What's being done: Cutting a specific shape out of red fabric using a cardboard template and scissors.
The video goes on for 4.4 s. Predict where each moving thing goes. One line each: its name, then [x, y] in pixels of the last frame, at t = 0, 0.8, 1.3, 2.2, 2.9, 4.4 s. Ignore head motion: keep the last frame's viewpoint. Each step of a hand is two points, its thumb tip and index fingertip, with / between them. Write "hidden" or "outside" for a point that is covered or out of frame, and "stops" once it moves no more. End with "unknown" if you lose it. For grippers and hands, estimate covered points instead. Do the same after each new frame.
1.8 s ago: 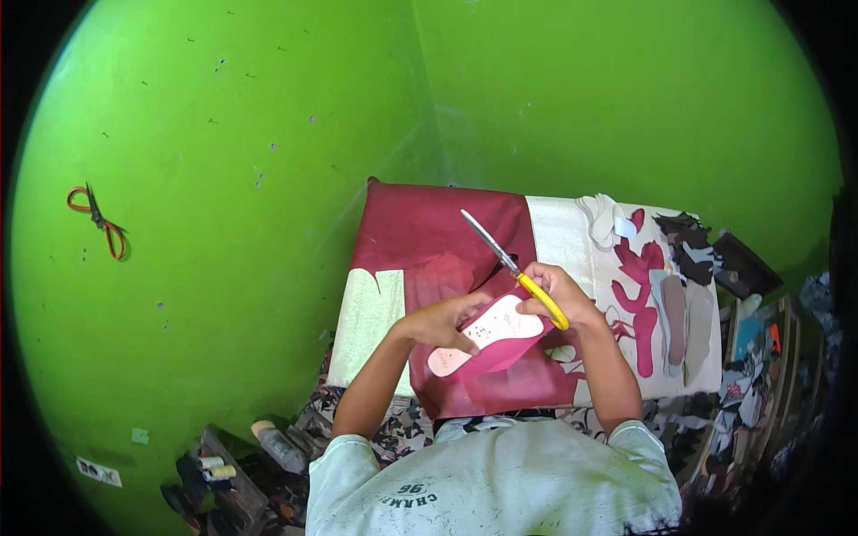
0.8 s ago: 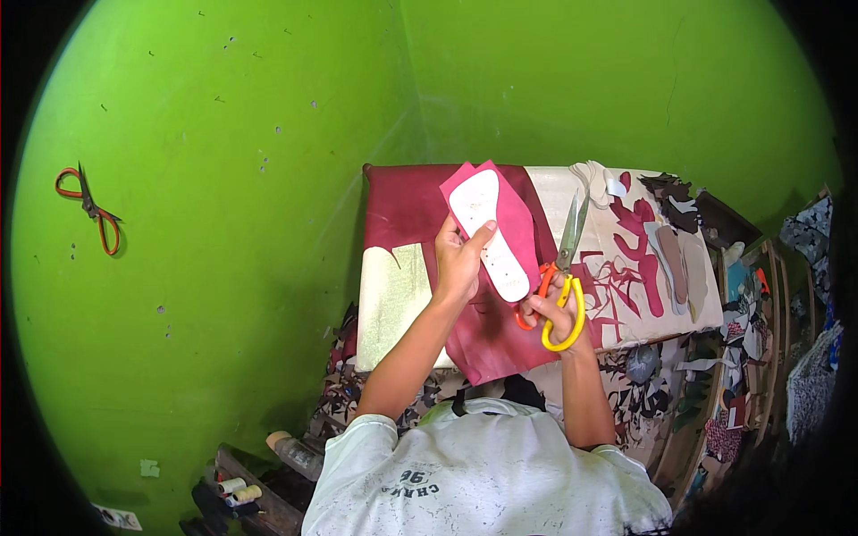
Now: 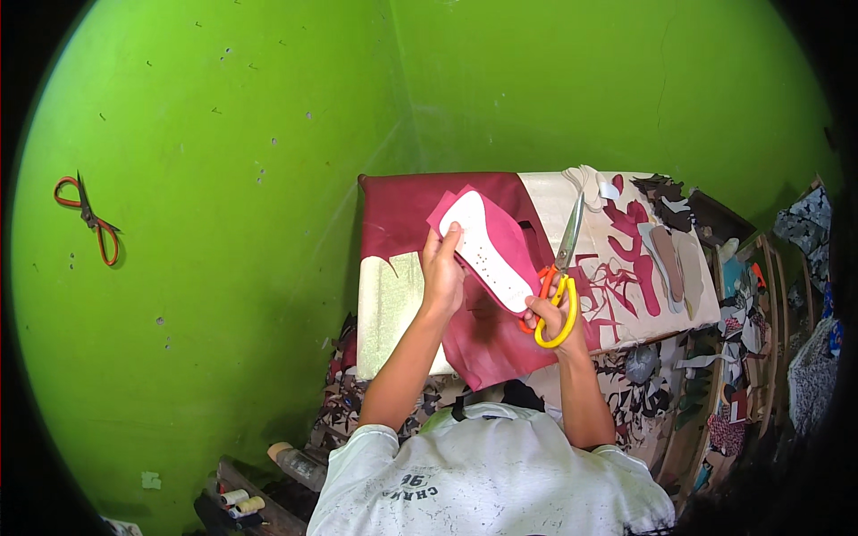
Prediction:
scissors with yellow and orange handles: [559, 271] [585, 320] [582, 324] [580, 319] [565, 306] [589, 293]
cardboard insole template: [485, 255] [510, 304] [505, 308] [499, 305] [507, 295] [511, 251]
small folded red fabric piece: [504, 241] [530, 285] [525, 287] [518, 283] [524, 279] [530, 237]
left hand: [454, 225]/[459, 214] [463, 271]/[484, 269] [464, 275]/[475, 266] [455, 267]/[458, 255] [483, 263]/[486, 258] [529, 260]/[527, 250]
right hand: [531, 299]/[541, 282] [557, 345]/[570, 321] [555, 347]/[566, 323] [551, 347]/[559, 321] [543, 334]/[553, 319] [567, 313]/[566, 306]

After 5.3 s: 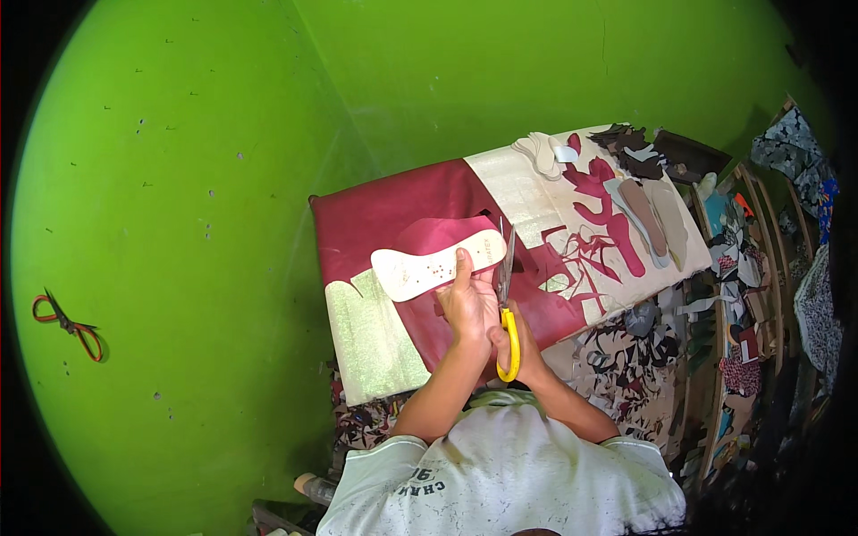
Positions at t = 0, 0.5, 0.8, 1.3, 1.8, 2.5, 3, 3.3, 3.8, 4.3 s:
scissors with yellow and orange handles: [505, 306] [504, 307] [504, 305] [506, 304] [515, 301] [529, 327] [518, 330] [519, 327] [551, 295] [567, 294]
cardboard insole template: [437, 268] [436, 274] [432, 274] [434, 271] [434, 266] [449, 257] [442, 266] [440, 268] [480, 275] [512, 262]
small folded red fabric piece: [440, 237] [439, 242] [434, 242] [437, 239] [440, 235] [474, 237] [464, 244] [467, 249] [508, 269] [537, 271]
left hand: [463, 252]/[453, 246] [463, 257]/[453, 252] [460, 257]/[451, 252] [461, 257]/[454, 252] [459, 254]/[449, 248] [480, 267]/[473, 259] [471, 274]/[468, 268] [470, 278]/[468, 274] [503, 300]/[502, 292] [528, 311]/[522, 288]
right hand: [487, 331]/[496, 306] [492, 329]/[491, 318] [490, 330]/[494, 323] [494, 333]/[497, 321] [505, 324]/[503, 321] [522, 359]/[514, 332] [508, 359]/[508, 342] [511, 353]/[506, 341] [519, 326]/[533, 319] [536, 316]/[545, 312]

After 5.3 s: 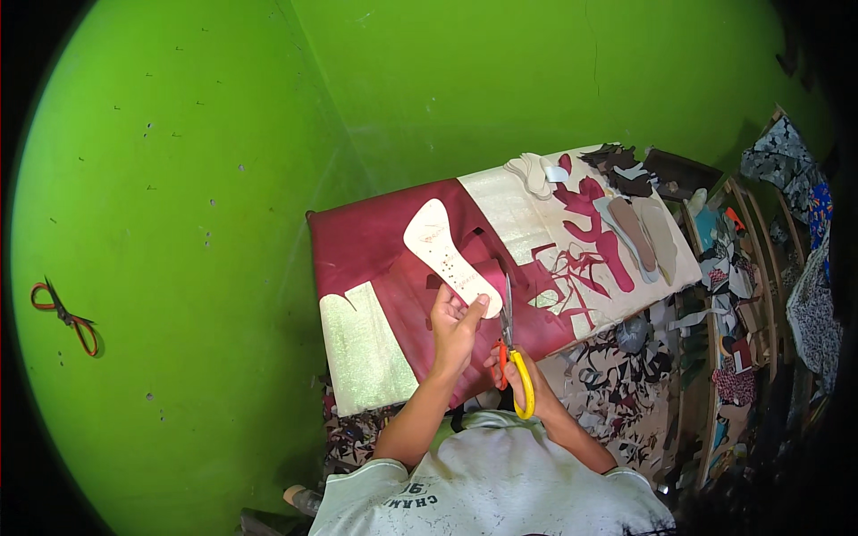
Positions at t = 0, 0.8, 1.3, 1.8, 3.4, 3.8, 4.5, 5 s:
scissors with yellow and orange handles: [508, 344] [509, 346] [519, 350] [524, 350] [518, 351] [515, 347] [542, 367] [558, 321]
cardboard insole template: [449, 261] [448, 269] [457, 272] [463, 268] [477, 273] [479, 276] [439, 268] [475, 296]
small folded red fabric piece: [483, 272] [481, 278] [492, 280] [498, 275] [506, 282] [508, 280] [476, 281] [512, 306]
left hand: [484, 297]/[471, 278] [486, 306]/[471, 286] [495, 308]/[481, 287] [500, 304]/[487, 287] [495, 321]/[490, 290] [496, 323]/[490, 296] [474, 311]/[462, 284] [507, 333]/[499, 314]
right hand: [505, 364]/[496, 356] [507, 367]/[497, 363] [524, 375]/[502, 364] [520, 378]/[512, 368] [518, 376]/[508, 373] [517, 371]/[506, 369] [516, 395]/[530, 363] [517, 340]/[537, 320]

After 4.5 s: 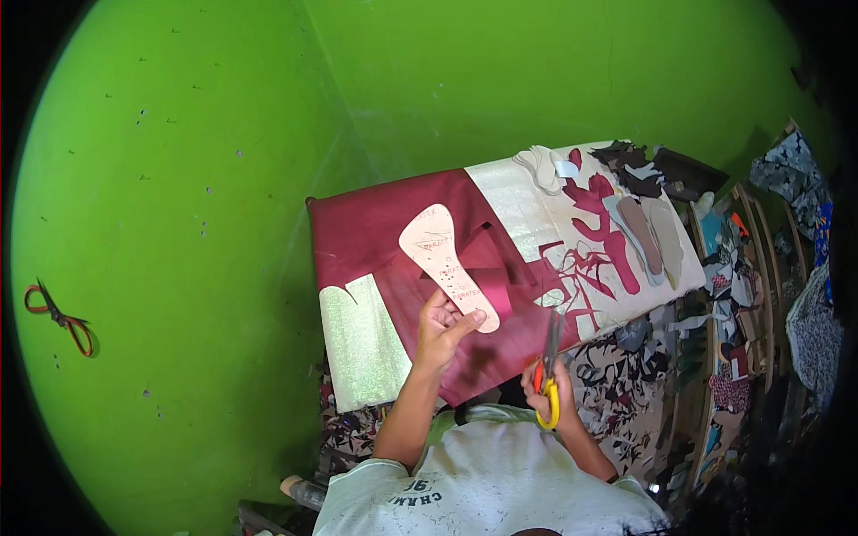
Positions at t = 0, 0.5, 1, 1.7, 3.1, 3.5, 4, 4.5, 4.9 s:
scissors with yellow and orange handles: [548, 373] [567, 326] [574, 300] [595, 302] [591, 282] [589, 281] stops
cardboard insole template: [446, 269] [482, 299] [499, 281] [516, 228] [539, 219] [544, 223] [550, 229] [553, 230] [557, 232]
small folded red fabric piece: [485, 284] [520, 309] [525, 268] [537, 215] [558, 209] [563, 213] [567, 217] [571, 218] [575, 220]
left hand: [482, 315]/[471, 286] [514, 337]/[507, 318] [503, 291]/[499, 277] [523, 232]/[513, 221] [545, 220]/[536, 215] [549, 224]/[543, 219] [552, 228]/[546, 220] [557, 231]/[551, 223] [560, 231]/[555, 224]
right hand: [521, 400]/[536, 367] [524, 345]/[545, 325] [539, 327]/[551, 307] [604, 328]/[595, 314] [602, 306]/[594, 293] [596, 300]/[589, 296] [604, 279]/[584, 294] [597, 287]/[581, 296] [596, 285]/[579, 294]

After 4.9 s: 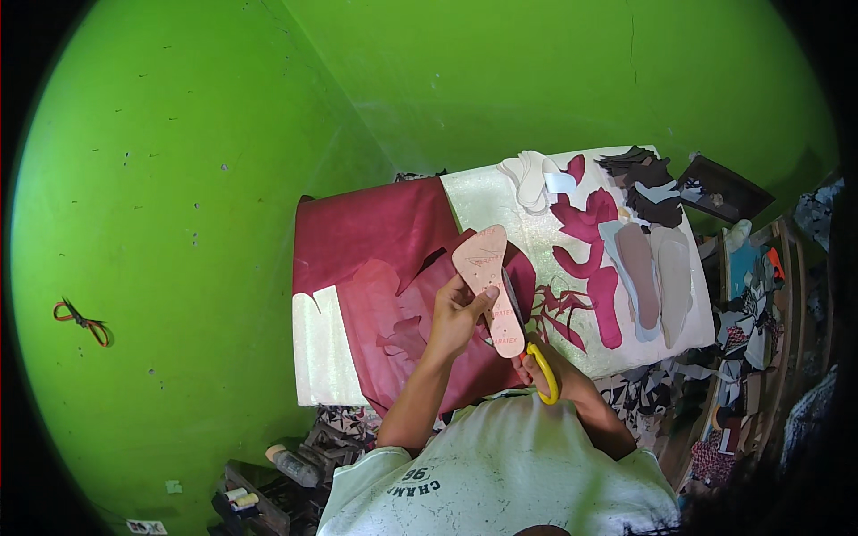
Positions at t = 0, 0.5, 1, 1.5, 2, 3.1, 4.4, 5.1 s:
scissors with yellow and orange handles: [527, 340] [531, 342] [532, 341] [536, 339] [573, 330] [570, 328] [570, 360] [551, 372]
cardboard insole template: [491, 288] [499, 295] [501, 298] [502, 297] [465, 284] [492, 305] [466, 309] [468, 319]
small folded red fabric piece: [519, 275] [527, 278] [529, 278] [532, 276] [483, 257] [507, 280] [484, 283] [491, 287]
left hand: [493, 288]/[492, 276] [503, 297]/[502, 280] [506, 298]/[506, 285] [507, 301]/[506, 287] [471, 288]/[463, 273] [474, 299]/[469, 286] [448, 286]/[444, 267] [456, 288]/[455, 261]
right hand: [525, 360]/[517, 356] [529, 357]/[517, 365] [532, 355]/[511, 362] [537, 359]/[513, 355] [539, 367]/[553, 331] [537, 342]/[555, 329] [568, 380]/[570, 379] [575, 377]/[548, 384]

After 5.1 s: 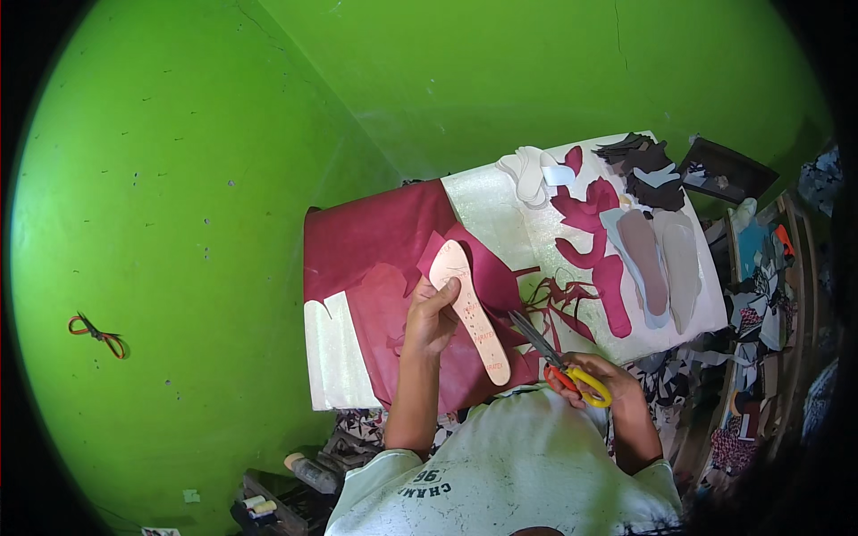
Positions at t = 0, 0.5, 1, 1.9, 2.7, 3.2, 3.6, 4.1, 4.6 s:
scissors with yellow and orange handles: [556, 362] [545, 362] [535, 360] [538, 367] [546, 375] [542, 395] [544, 400] [550, 406] [547, 365]
cardboard insole template: [468, 311] [478, 317] [488, 320] [494, 328] [502, 333] [507, 335] [509, 337] [511, 341] [467, 323]
small folded red fabric piece: [489, 279] [501, 283] [508, 289] [509, 296] [516, 299] [519, 300] [520, 302] [512, 299] [470, 288]
left hand: [454, 281]/[453, 255] [466, 288]/[466, 269] [470, 294]/[468, 278] [478, 306]/[477, 296] [487, 311]/[485, 301] [492, 312]/[490, 300] [495, 317]/[495, 307] [498, 321]/[497, 313] [444, 305]/[440, 291]
right hand: [581, 365]/[554, 374] [575, 368]/[546, 382] [543, 383]/[524, 371] [523, 380]/[512, 378] [525, 382]/[511, 370] [522, 389]/[510, 373] [521, 385]/[511, 377] [519, 379]/[517, 379] [557, 373]/[546, 373]

